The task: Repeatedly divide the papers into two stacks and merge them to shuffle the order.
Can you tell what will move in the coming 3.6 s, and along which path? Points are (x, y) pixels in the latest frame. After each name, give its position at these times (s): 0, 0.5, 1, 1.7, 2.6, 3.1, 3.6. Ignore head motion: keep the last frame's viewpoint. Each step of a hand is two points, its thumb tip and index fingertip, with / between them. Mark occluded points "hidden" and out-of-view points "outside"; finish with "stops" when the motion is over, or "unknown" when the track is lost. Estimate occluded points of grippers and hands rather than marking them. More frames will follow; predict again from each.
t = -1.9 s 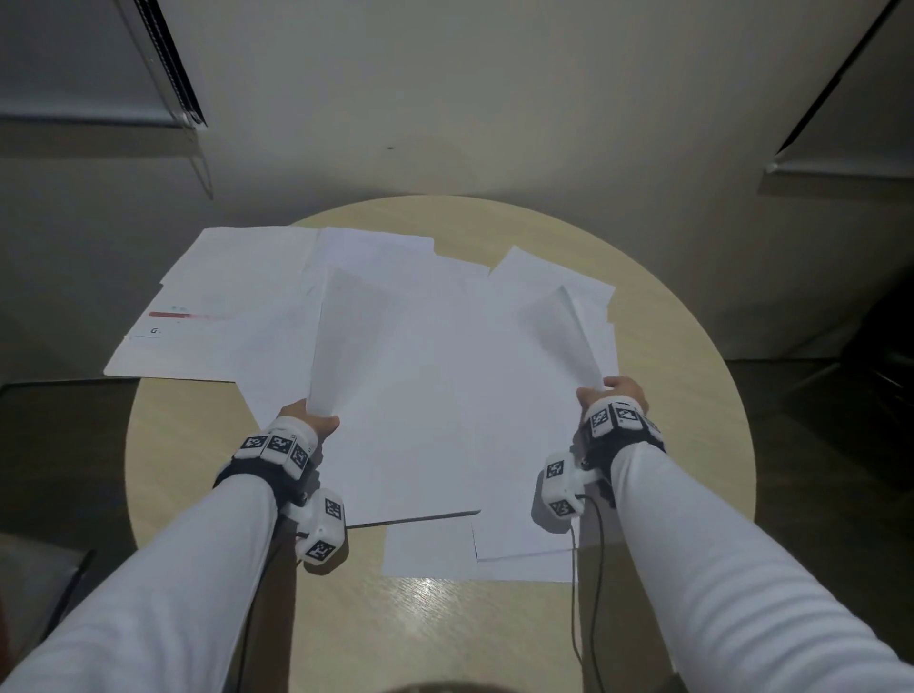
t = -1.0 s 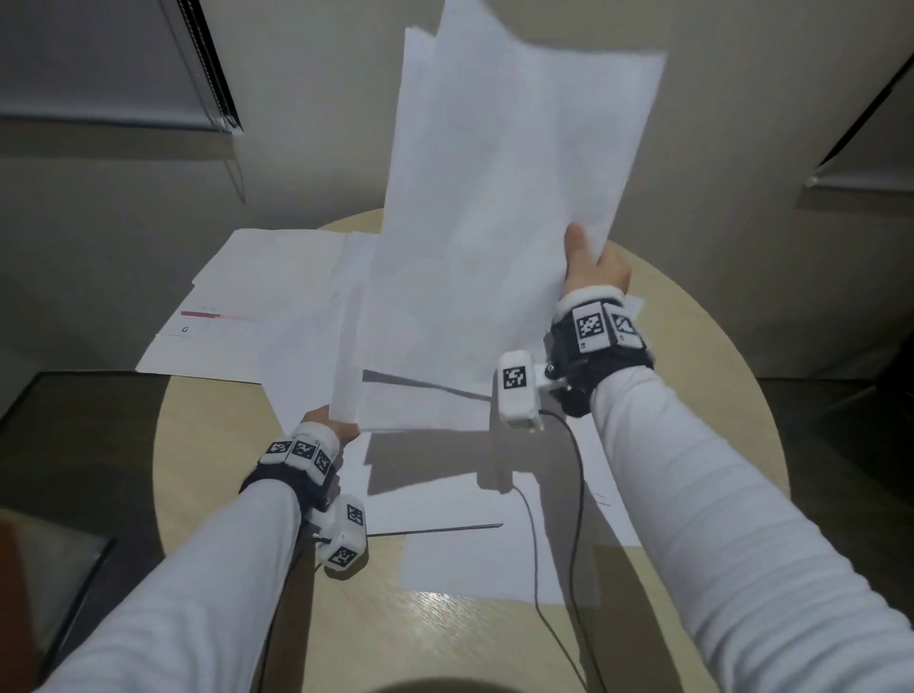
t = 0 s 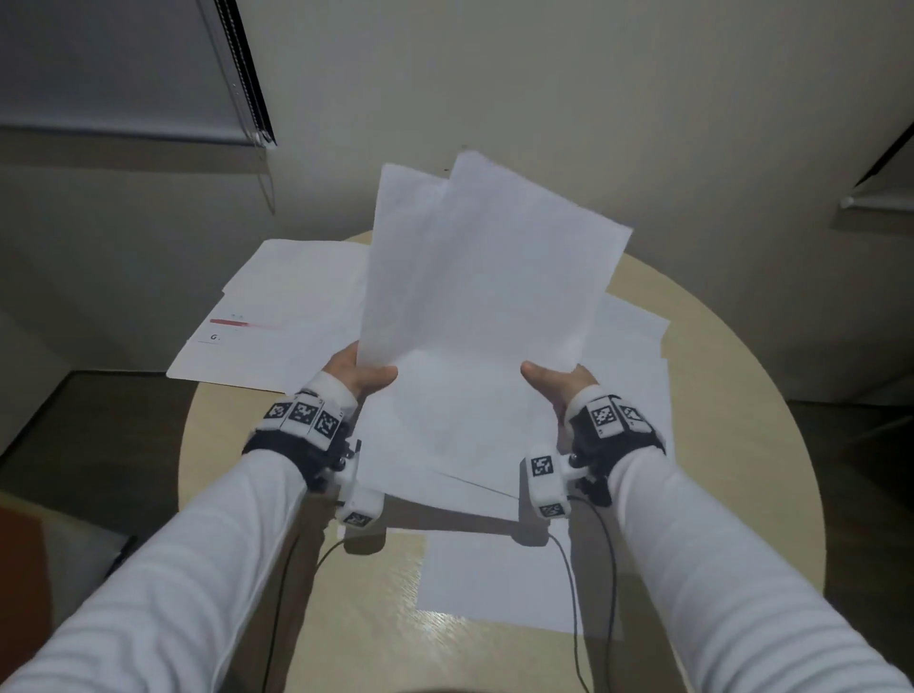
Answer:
thick stack of white paper: (471, 343) (491, 310) (483, 319) (420, 345) (386, 445) (400, 446) (410, 448)
left hand: (404, 379)/(398, 351) (425, 347)/(409, 308) (434, 342)/(414, 314) (366, 355)/(366, 352) (335, 444)/(307, 445) (349, 445)/(318, 439) (353, 448)/(321, 438)
right hand: (510, 358)/(540, 362) (540, 331)/(561, 308) (521, 340)/(560, 308) (549, 411)/(567, 406) (532, 444)/(612, 411) (581, 430)/(635, 391) (615, 404)/(619, 405)

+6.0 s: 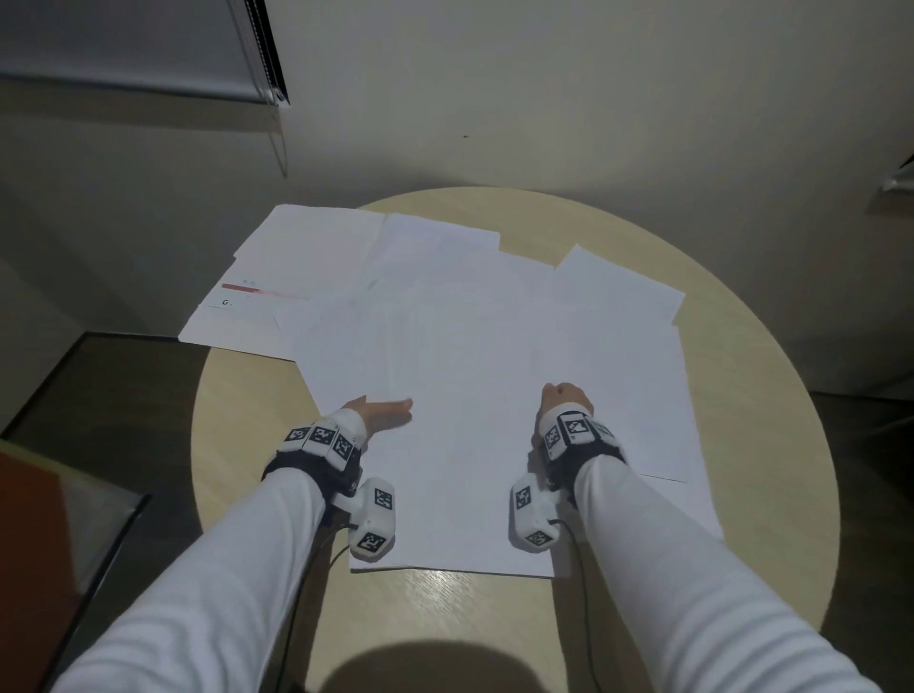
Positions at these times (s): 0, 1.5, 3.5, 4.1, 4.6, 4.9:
thick stack of white paper: (460, 421) (480, 278) (474, 304) (495, 292) (494, 298) (475, 281)
left hand: (411, 404)/(387, 397) (453, 284)/(410, 302) (435, 319)/(432, 295) (464, 323)/(442, 294) (451, 362)/(411, 339) (428, 335)/(418, 324)
right hand: (556, 391)/(550, 404) (511, 109)/(526, 41) (418, 197)/(462, 138) (620, 234)/(678, 225) (533, 351)/(557, 331) (536, 315)/(547, 322)

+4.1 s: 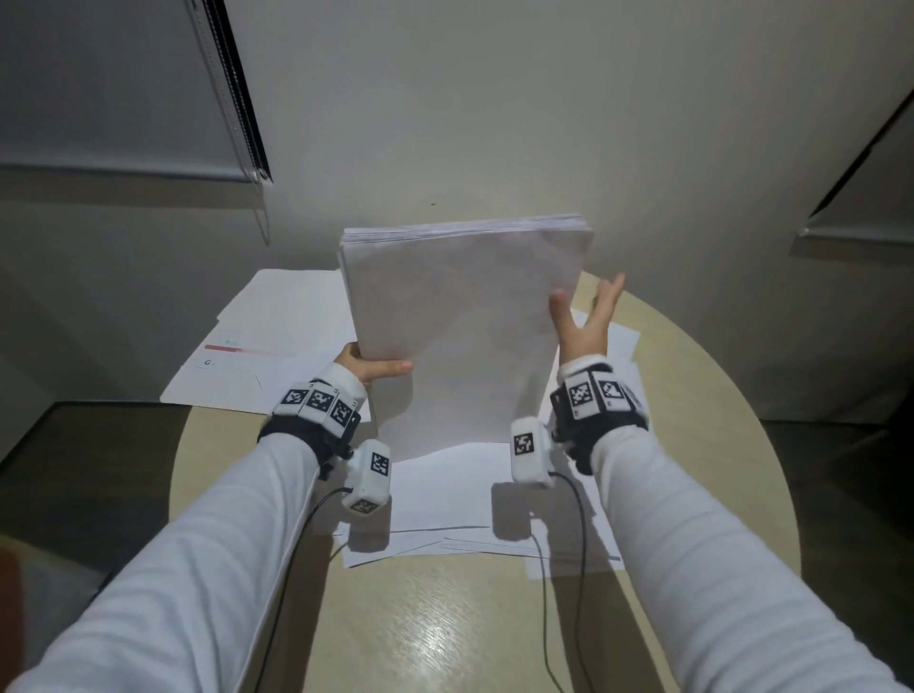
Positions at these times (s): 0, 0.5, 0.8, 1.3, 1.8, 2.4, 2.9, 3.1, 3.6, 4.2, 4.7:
thick stack of white paper: (460, 340) (462, 346) (444, 331) (406, 407) (421, 426) (427, 430) (426, 427) (415, 427) (429, 444) (422, 434) (454, 347)
bunch of white sheets: hidden hidden hidden (569, 432) (576, 432) (590, 354) (604, 222) (592, 233) (486, 431) hidden hidden
left hand: (432, 369)/(413, 345) (425, 407)/(387, 388) (403, 383)/(393, 373) (358, 453)/(335, 445) (371, 475)/(348, 465) (373, 477)/(353, 471) (373, 480)/(354, 472) (375, 480)/(354, 471) (377, 480)/(350, 472) (365, 468)/(349, 477) (400, 365)/(364, 354)
right hand: (555, 287)/(612, 276) (501, 392)/(522, 373) (500, 359)/(511, 365) (586, 457)/(650, 446) (610, 489)/(617, 479) (658, 356)/(657, 365) (705, 247)/(702, 289) (679, 272)/(664, 295) (544, 448)/(558, 442) (504, 446)/(509, 446) (512, 362)/(545, 361)

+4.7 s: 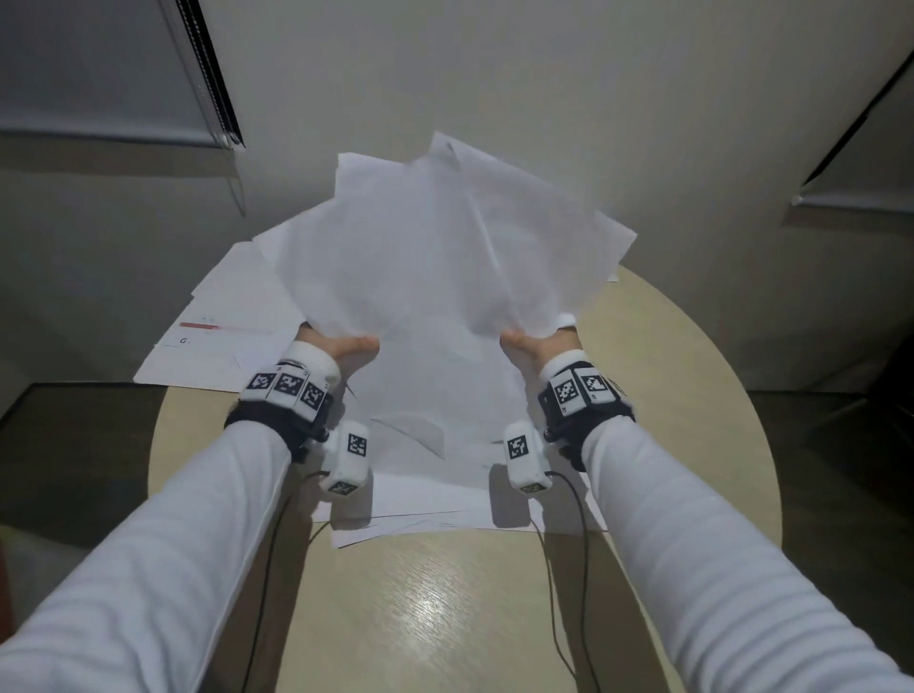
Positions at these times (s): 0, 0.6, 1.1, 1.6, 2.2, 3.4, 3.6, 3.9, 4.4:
thick stack of white paper: (440, 321) (442, 286) (446, 302) (437, 284) (429, 312) (480, 235) (469, 282) (469, 311) (472, 314)
left hand: (384, 340)/(346, 329) (396, 301)/(357, 301) (397, 317)/(355, 310) (365, 282)/(350, 288) (381, 358)/(371, 336) (389, 365)/(392, 338) (379, 383)/(384, 351) (390, 416)/(388, 384) (394, 414)/(376, 364)
right hand: (500, 336)/(534, 334) (498, 307)/(547, 293) (505, 328)/(526, 329) (505, 315)/(513, 314) (479, 345)/(486, 344) (516, 318)/(531, 310) (507, 345)/(522, 335) (508, 375)/(521, 365) (510, 391)/(519, 384)

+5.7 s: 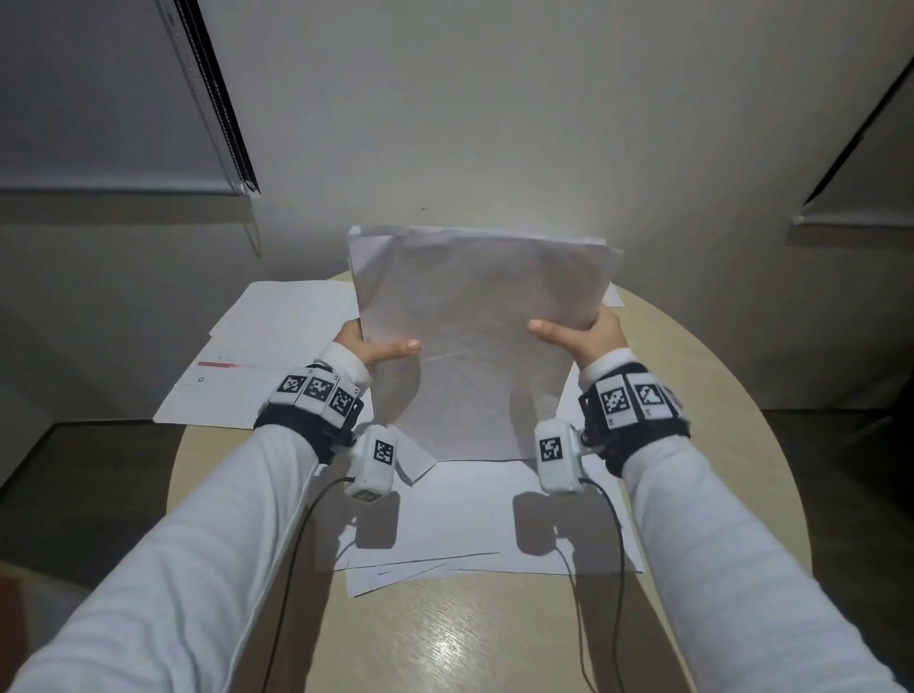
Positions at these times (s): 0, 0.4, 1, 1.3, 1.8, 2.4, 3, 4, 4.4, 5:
thick stack of white paper: (474, 347) (471, 358) (468, 340) (462, 340) (462, 348) (427, 287) (421, 317) (406, 387) (411, 413) (398, 421)
single white sheet: (613, 296) (613, 296) (613, 296) (613, 296) (613, 296) (613, 296) (526, 237) (583, 358) (585, 390) (576, 401)
left hand: (420, 352)/(408, 324) (419, 347)/(403, 322) (411, 312)/(391, 302) (411, 322)/(385, 315) (414, 398)/(389, 392) (399, 338)/(386, 326) (393, 354)/(380, 350) (374, 434)/(357, 429) (371, 456)/(354, 447) (344, 460)/(334, 452)
right hand: (529, 330)/(547, 301) (521, 320)/(550, 283) (510, 344)/(529, 328) (511, 346)/(521, 343) (502, 399)/(517, 393) (502, 295)/(511, 316) (511, 314)/(524, 296) (519, 424)/(526, 409) (560, 436)/(554, 431) (609, 468)/(625, 447)

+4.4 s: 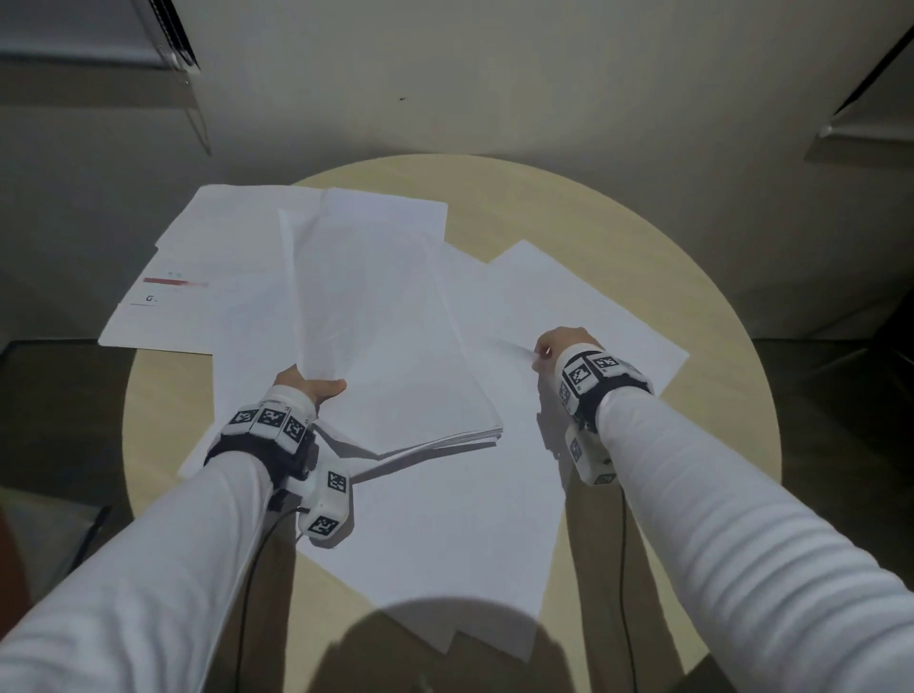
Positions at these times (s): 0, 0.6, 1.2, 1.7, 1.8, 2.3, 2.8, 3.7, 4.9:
thick stack of white paper: (386, 340) (371, 348) (380, 368) (395, 361) (395, 366) (390, 379) (414, 382) (426, 395) (423, 390)
single white sheet: (578, 321) (567, 333) (567, 333) (567, 333) (567, 333) (567, 333) (567, 324) (530, 337) hidden
bunch of white sheets: hidden (522, 470) (518, 448) (529, 301) (500, 268) (480, 410) hidden hidden hidden
left hand: (342, 385)/(325, 375) (313, 388)/(302, 380) (336, 417)/(309, 403) (333, 399)/(324, 394) (345, 397)/(331, 388) (362, 407)/(347, 395) (375, 406)/(363, 398) (367, 406)/(351, 403) (356, 404)/(319, 389)
right hand: (544, 366)/(538, 361) (592, 400)/(610, 378) (552, 414)/(576, 395) (553, 268)/(558, 217) (523, 249)/(531, 195) (514, 324)/(533, 290) (487, 308)/(513, 294) (532, 401)/(588, 384) unknown

